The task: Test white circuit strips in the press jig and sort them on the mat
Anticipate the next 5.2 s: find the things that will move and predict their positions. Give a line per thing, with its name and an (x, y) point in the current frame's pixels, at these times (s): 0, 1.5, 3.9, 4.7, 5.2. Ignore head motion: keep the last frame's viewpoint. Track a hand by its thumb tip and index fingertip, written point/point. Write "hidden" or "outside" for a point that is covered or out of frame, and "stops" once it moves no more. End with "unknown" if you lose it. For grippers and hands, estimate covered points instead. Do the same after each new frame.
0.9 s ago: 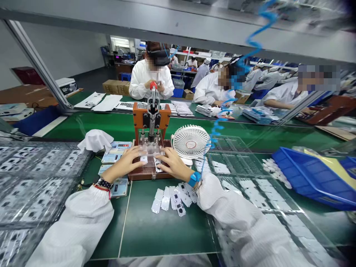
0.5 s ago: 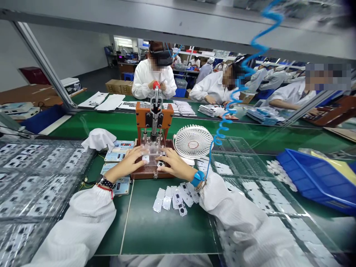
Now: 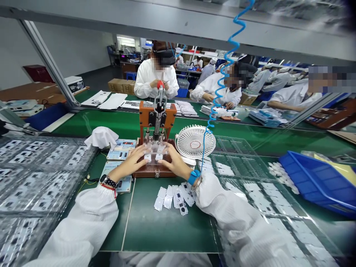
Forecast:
left hand: (148, 159)/(152, 151) (161, 162)/(162, 153) (157, 175)/(160, 162) (120, 181)/(126, 156) (114, 175)/(119, 155)
right hand: (159, 161)/(161, 154) (174, 152)/(168, 147) (153, 67)/(154, 66) (159, 144)/(147, 136) (238, 144)/(232, 142)

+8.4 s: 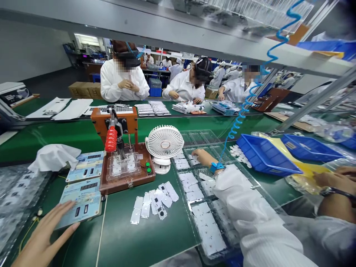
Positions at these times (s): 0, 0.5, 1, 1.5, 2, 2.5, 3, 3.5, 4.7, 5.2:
red press lever handle: (111, 139) (111, 139) (111, 139) (111, 139) (111, 139) (115, 141) (90, 128) (106, 87) (111, 90) (111, 90)
left hand: (70, 223)/(73, 204) (68, 223)/(72, 205) (67, 225)/(69, 207) (105, 221)/(114, 207) (156, 226)/(158, 198) (156, 219)/(155, 196) (155, 224)/(152, 195) (151, 219)/(152, 195) stops
right hand: (200, 158)/(191, 156) (195, 158)/(191, 155) (189, 153)/(190, 155) (198, 150)/(192, 150) (156, 171)/(147, 158) (109, 155)/(104, 141) (73, 101)/(60, 88) (88, 70)/(89, 80) (115, 176)/(111, 169) (116, 179)/(114, 165)

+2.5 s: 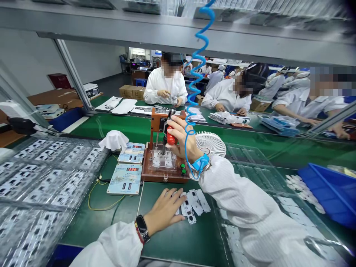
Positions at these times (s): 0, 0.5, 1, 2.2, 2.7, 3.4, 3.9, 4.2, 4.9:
red press lever handle: (171, 136) (174, 121) (173, 90) (173, 93) stops
left hand: (185, 220)/(186, 198) (184, 224)/(184, 196) (180, 218)/(183, 196) (180, 217)/(182, 194) (179, 216)/(182, 196) stops
right hand: (165, 147)/(164, 134) (180, 101)/(166, 91) (170, 78)/(162, 84) (156, 167)/(152, 160) (156, 170)/(155, 157) (230, 161)/(238, 162) (231, 158)/(228, 155) (237, 169)/(225, 163) (233, 167)/(225, 164)

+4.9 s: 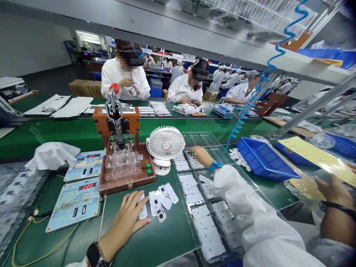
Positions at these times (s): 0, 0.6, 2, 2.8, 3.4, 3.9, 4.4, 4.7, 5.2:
red press lever handle: (115, 89) (115, 89) (115, 89) (115, 89) (115, 89) (115, 89) (115, 89) (111, 74) (117, 138)
white circuit strip: (142, 207) (142, 207) (142, 207) (139, 203) (131, 164) stops
left hand: (148, 217)/(149, 198) (148, 218)/(149, 198) (144, 219)/(145, 194) (117, 171)/(119, 158) (118, 170)/(121, 157) (111, 170)/(115, 158) (84, 183)/(88, 169) (90, 201)/(93, 169) (85, 208)/(92, 174)
right hand: (194, 154)/(188, 152) (196, 154)/(188, 152) (195, 152)/(190, 152) (139, 222)/(133, 202) (129, 173)/(127, 162) (130, 170)/(126, 159) (137, 85)/(136, 89) (91, 60)/(92, 56) (145, 141)/(129, 133)

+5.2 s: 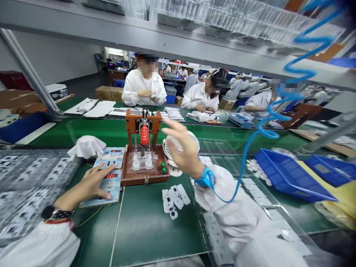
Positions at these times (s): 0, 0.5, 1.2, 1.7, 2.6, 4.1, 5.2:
red press lever handle: (145, 135) (145, 135) (145, 135) (145, 122) (146, 92) (145, 92) (146, 97)
left hand: (108, 193)/(115, 166) (100, 191)/(108, 165) (105, 191)/(111, 164) (101, 196)/(110, 167) (116, 186)/(117, 164) (153, 169)/(145, 156) (172, 192)/(169, 172)
right hand: (171, 138)/(161, 129) (207, 158)/(207, 160) (209, 158)/(204, 157) (134, 149)/(130, 135) (137, 78)/(131, 81) (138, 77)/(131, 81) (136, 91)/(133, 93)

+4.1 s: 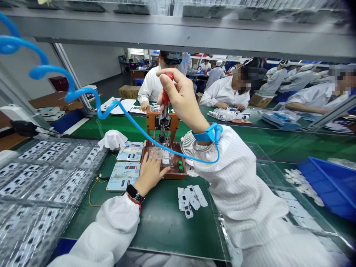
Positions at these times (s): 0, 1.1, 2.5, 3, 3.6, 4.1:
red press lever handle: (166, 89) (167, 94) (163, 138) stops
left hand: (169, 166)/(162, 152) (188, 191)/(186, 171) (126, 185)/(135, 159) (123, 183)/(131, 157) (120, 184)/(131, 159) (120, 177)/(128, 155)
right hand: (161, 74)/(153, 79) (160, 88)/(155, 90) (159, 141)/(156, 140) (159, 141)/(160, 140) stops

